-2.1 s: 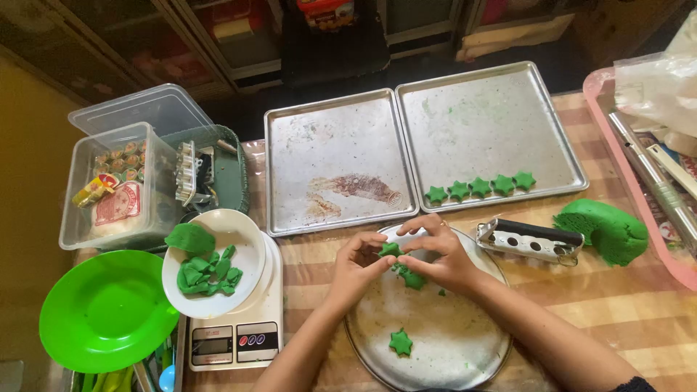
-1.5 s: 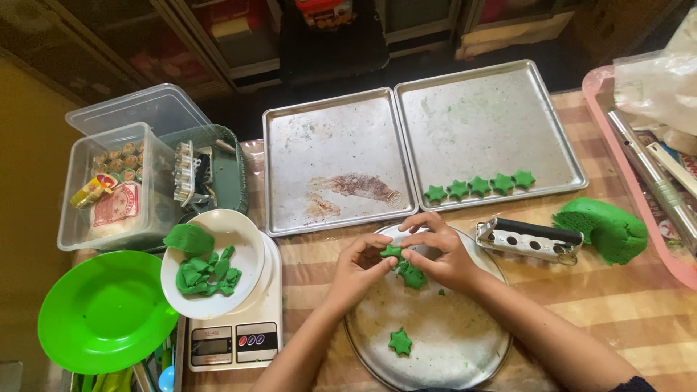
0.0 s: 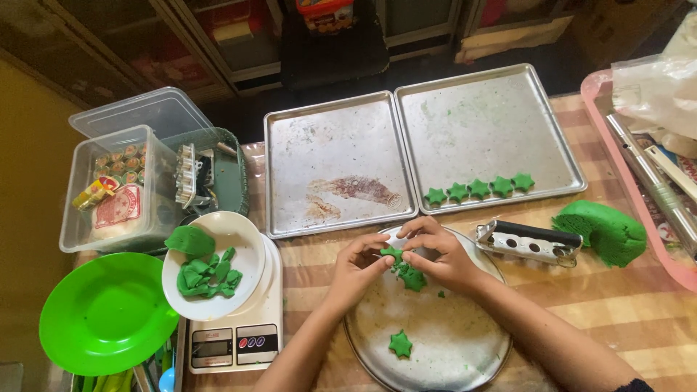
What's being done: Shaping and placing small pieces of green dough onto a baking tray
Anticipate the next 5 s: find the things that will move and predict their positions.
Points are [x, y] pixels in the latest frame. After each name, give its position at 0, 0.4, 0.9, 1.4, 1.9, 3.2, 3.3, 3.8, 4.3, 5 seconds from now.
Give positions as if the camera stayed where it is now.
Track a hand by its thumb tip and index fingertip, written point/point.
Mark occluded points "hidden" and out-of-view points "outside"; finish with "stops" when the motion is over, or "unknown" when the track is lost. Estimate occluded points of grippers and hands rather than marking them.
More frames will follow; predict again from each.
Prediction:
left hand: [392, 259]/[386, 236] [389, 256]/[383, 236] [390, 256]/[384, 237] [388, 253]/[381, 234] [390, 255]/[383, 236] [389, 255]/[382, 238] [389, 256]/[382, 237] [380, 250]/[382, 238] [391, 261]/[386, 237] [394, 263]/[386, 248]

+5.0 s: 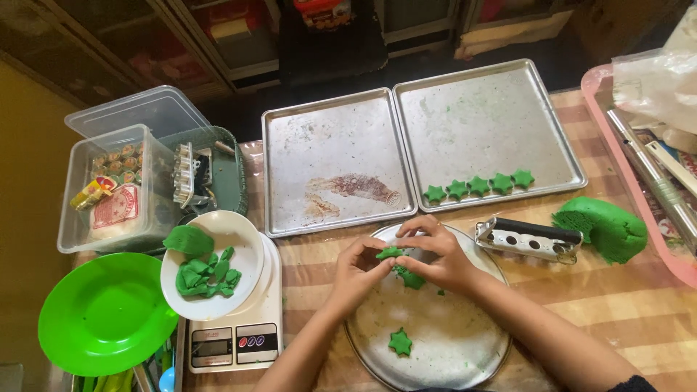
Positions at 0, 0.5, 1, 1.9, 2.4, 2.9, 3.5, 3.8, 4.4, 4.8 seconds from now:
right hand: [394, 258]/[394, 245] [401, 253]/[401, 244] [396, 259]/[399, 249] [396, 257]/[397, 249] [398, 256]/[400, 249] [394, 261]/[396, 254] [393, 267]/[395, 260] [392, 266]/[397, 260] [390, 269]/[398, 266] [391, 269]/[394, 260]

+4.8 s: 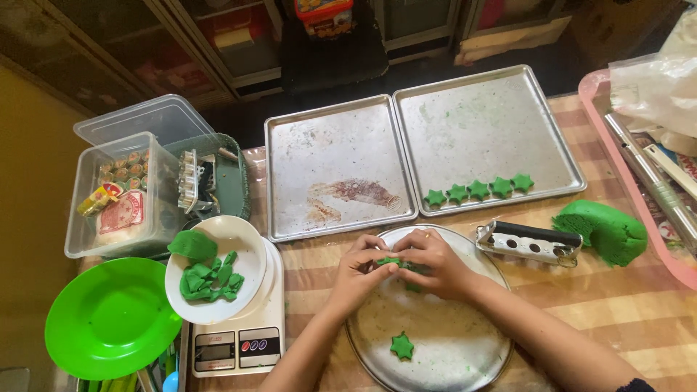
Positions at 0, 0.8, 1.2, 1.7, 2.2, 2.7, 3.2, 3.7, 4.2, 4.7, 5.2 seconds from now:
green dough star: [389, 262] [391, 260] [405, 248] [558, 161] [555, 167] [550, 174] [547, 177] stops
left hand: [397, 267]/[396, 254] [397, 267]/[390, 253] [400, 267]/[392, 245] [392, 260]/[390, 251] [389, 257]/[388, 249] stops
right hand: [392, 273]/[394, 263] [400, 266]/[397, 252] [412, 255]/[411, 243] [568, 155]/[580, 137] [561, 170]/[562, 151] [558, 177]/[556, 166] [548, 186]/[549, 168] [536, 190]/[545, 168] [536, 187]/[547, 174] [546, 187]/[546, 175] [548, 186]/[549, 174]

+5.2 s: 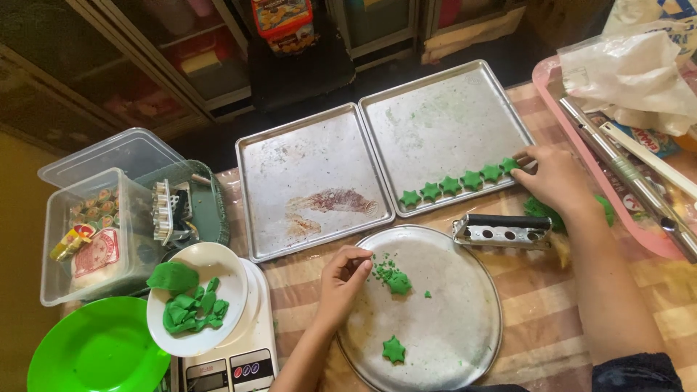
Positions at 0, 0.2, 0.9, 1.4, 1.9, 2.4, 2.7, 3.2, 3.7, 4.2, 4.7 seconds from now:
green dough star: [399, 282] [399, 282] [399, 282] [399, 282] [399, 282] [398, 284] [396, 282] [378, 265] [381, 255] stops
right hand: [515, 173]/[515, 161] [516, 174]/[516, 163] [517, 173]/[517, 162] [506, 155]/[504, 145] [402, 303]/[402, 278] [401, 298]/[396, 275] [399, 297]/[398, 277] [386, 268]/[377, 258] [388, 260]/[380, 253] stops

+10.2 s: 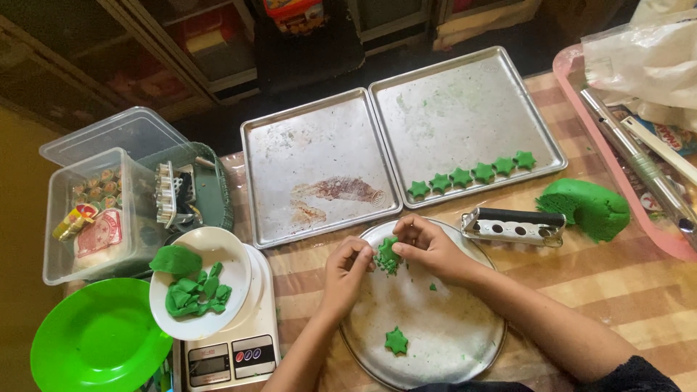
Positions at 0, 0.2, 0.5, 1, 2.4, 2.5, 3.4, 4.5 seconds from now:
left hand: [368, 247]/[372, 256] [369, 248]/[370, 242] [381, 255]/[379, 244] [379, 253]/[377, 242] [378, 254]/[374, 241] [380, 254]/[375, 241] [380, 253]/[377, 246] [383, 257]/[379, 256]

